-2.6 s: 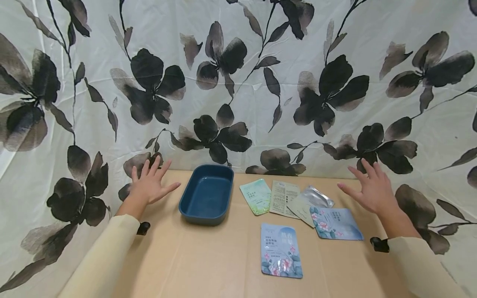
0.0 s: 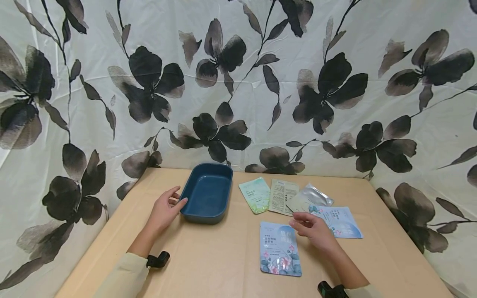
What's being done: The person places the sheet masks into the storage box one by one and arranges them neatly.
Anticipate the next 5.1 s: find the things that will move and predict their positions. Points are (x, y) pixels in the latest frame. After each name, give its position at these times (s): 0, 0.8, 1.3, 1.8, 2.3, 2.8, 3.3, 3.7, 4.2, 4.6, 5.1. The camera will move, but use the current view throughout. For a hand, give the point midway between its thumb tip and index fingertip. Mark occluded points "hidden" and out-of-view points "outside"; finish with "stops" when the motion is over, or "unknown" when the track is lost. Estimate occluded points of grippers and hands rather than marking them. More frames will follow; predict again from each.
blue floral sheet mask packet: (280, 249) (280, 249) (280, 249) (280, 249) (279, 249) (279, 250) (279, 249) (278, 250) (276, 249) (275, 246) (270, 242)
right hand: (291, 220) (286, 225) (285, 231) (285, 232) (285, 232) (285, 232) (285, 232) (284, 232) (283, 229) (280, 226) (275, 222)

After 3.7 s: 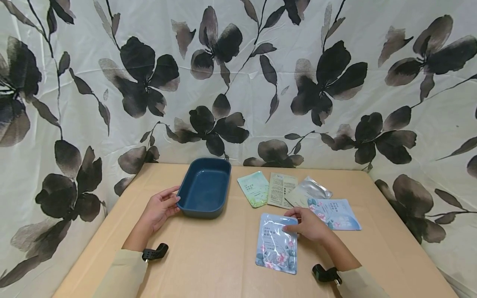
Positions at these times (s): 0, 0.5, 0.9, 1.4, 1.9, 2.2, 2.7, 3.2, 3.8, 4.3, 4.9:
blue floral sheet mask packet: (277, 243) (276, 242) (275, 239) (270, 236) (262, 229) (258, 223) (252, 215) (244, 206) (234, 199) (226, 191) (218, 184)
right hand: (283, 225) (282, 222) (280, 219) (275, 215) (269, 208) (266, 203) (261, 196) (253, 188) (243, 179) (236, 173) (229, 167)

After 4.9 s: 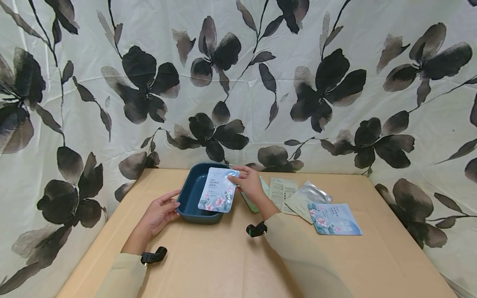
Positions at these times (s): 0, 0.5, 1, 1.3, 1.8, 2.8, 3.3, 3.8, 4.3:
blue floral sheet mask packet: (218, 190) (209, 190) (204, 194) (204, 195) (205, 197) (206, 197) (205, 202) stops
right hand: (229, 173) (218, 173) (211, 177) (210, 179) (212, 181) (216, 183) (219, 183) (234, 186) (249, 192)

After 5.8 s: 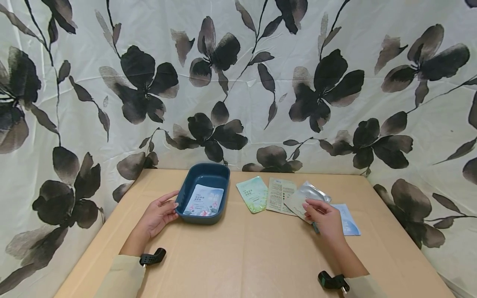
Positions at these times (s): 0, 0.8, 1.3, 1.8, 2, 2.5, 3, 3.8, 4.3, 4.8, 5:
blue floral sheet mask packet: (337, 219) (337, 219) (337, 219) (333, 221) (333, 221) (333, 221) (333, 221) (331, 222) (330, 220) (329, 215) (329, 213)
right hand: (304, 204) (338, 213) (357, 223) (358, 225) (357, 225) (352, 227) (351, 228) (350, 229) (350, 223) (348, 216) (348, 213)

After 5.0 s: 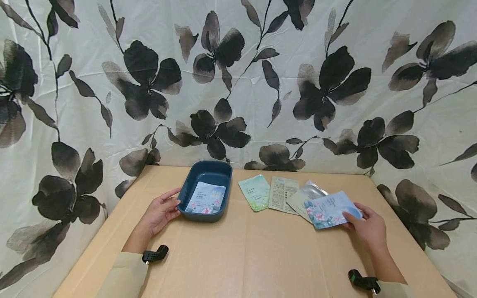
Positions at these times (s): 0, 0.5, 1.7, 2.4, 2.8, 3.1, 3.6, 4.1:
blue floral sheet mask packet: (332, 210) (328, 207) (299, 208) (282, 209) (275, 207) (267, 204) (255, 202) (244, 199)
right hand: (351, 210) (345, 207) (316, 202) (299, 199) (290, 196) (282, 193) (270, 190) (257, 186)

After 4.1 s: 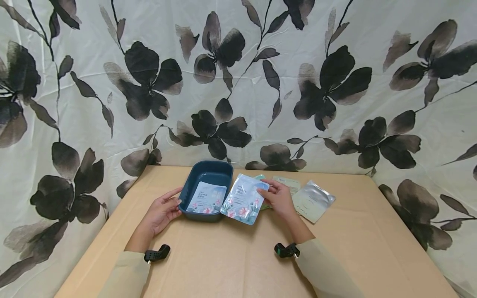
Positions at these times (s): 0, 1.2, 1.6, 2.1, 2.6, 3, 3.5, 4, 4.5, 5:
blue floral sheet mask packet: (244, 199) (222, 189) (214, 189) (208, 190) (206, 193) (206, 194) (207, 194) (207, 195) (207, 199) (208, 199)
right hand: (258, 186) (234, 175) (225, 174) (218, 174) (215, 175) (214, 177) (215, 179) (216, 179) (219, 179) (228, 183)

